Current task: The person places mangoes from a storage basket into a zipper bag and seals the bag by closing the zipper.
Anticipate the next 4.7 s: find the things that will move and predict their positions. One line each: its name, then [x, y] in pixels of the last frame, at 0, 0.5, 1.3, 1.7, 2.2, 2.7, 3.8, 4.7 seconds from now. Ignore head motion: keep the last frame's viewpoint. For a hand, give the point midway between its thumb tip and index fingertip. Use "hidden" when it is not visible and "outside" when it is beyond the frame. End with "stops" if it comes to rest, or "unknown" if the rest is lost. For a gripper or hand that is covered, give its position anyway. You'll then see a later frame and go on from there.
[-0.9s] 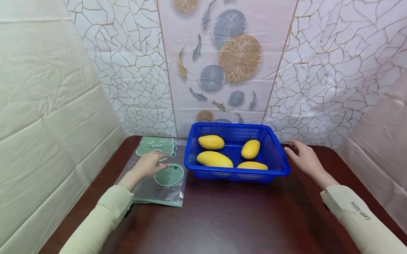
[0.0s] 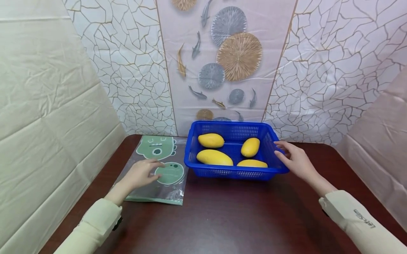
left hand: [168, 170] [161, 173] [154, 189] [152, 195] [152, 194] [150, 190] [152, 191] [159, 183]
right hand: [277, 147] [269, 150] [245, 163] [236, 169] [229, 175] [220, 185] [190, 198] [174, 189]

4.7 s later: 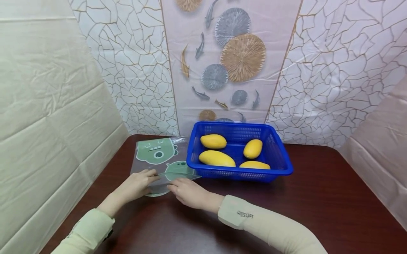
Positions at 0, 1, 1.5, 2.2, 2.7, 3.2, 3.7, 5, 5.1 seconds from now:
left hand: [161, 183] [152, 182] [152, 173] [149, 180] [144, 178] [143, 175] [145, 175] stops
right hand: [176, 189] [183, 171] [181, 169] [183, 190] [182, 191] [181, 191] [179, 192] [195, 190] [197, 189]

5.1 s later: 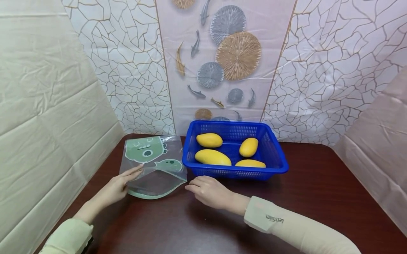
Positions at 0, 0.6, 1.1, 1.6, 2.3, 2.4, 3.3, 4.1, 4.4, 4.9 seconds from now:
right hand: [193, 188] [204, 175] [217, 161] [236, 150] [245, 151] [246, 152] [253, 158] [254, 161] stops

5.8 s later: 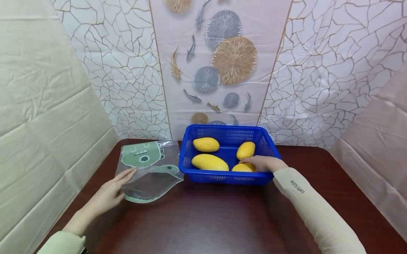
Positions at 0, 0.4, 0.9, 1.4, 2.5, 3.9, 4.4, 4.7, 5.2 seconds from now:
yellow mango: [245, 169] [246, 168] [245, 165] [247, 163] [248, 154] [250, 150] [248, 151] [248, 153] [244, 153]
right hand: [249, 167] [251, 166] [248, 163] [251, 162] [251, 152] [253, 150] [252, 150] [251, 150] [247, 151]

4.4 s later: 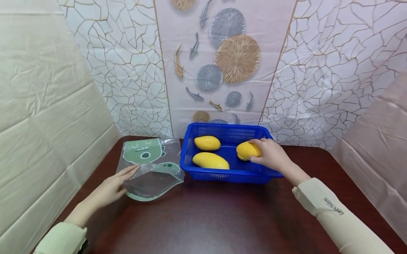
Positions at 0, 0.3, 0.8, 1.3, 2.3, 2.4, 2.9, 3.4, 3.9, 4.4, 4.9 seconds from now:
yellow mango: [250, 150] [250, 152] [246, 152] [238, 157] [210, 176] [206, 181] [190, 190] [182, 195] [175, 195] [169, 200] [168, 200]
left hand: [137, 176] [139, 177] [138, 179] [139, 179] [139, 180] [140, 179] [139, 180] [139, 180] [140, 182] stops
right hand: [253, 149] [253, 150] [249, 150] [241, 154] [214, 173] [210, 177] [195, 187] [188, 192] [179, 192] [172, 197] [171, 198]

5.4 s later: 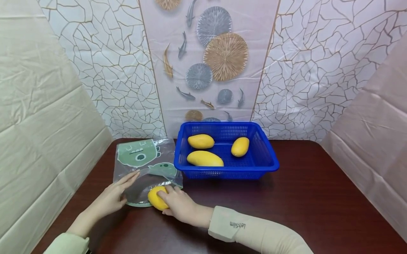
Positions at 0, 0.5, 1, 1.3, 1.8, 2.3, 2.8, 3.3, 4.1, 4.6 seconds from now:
yellow mango: [160, 198] [156, 196] [151, 191] [150, 188] [152, 184] [158, 174] [165, 165] stops
right hand: [164, 201] [162, 198] [154, 197] [151, 191] [152, 193] [156, 182] [165, 173] [159, 174] [158, 189] [155, 194]

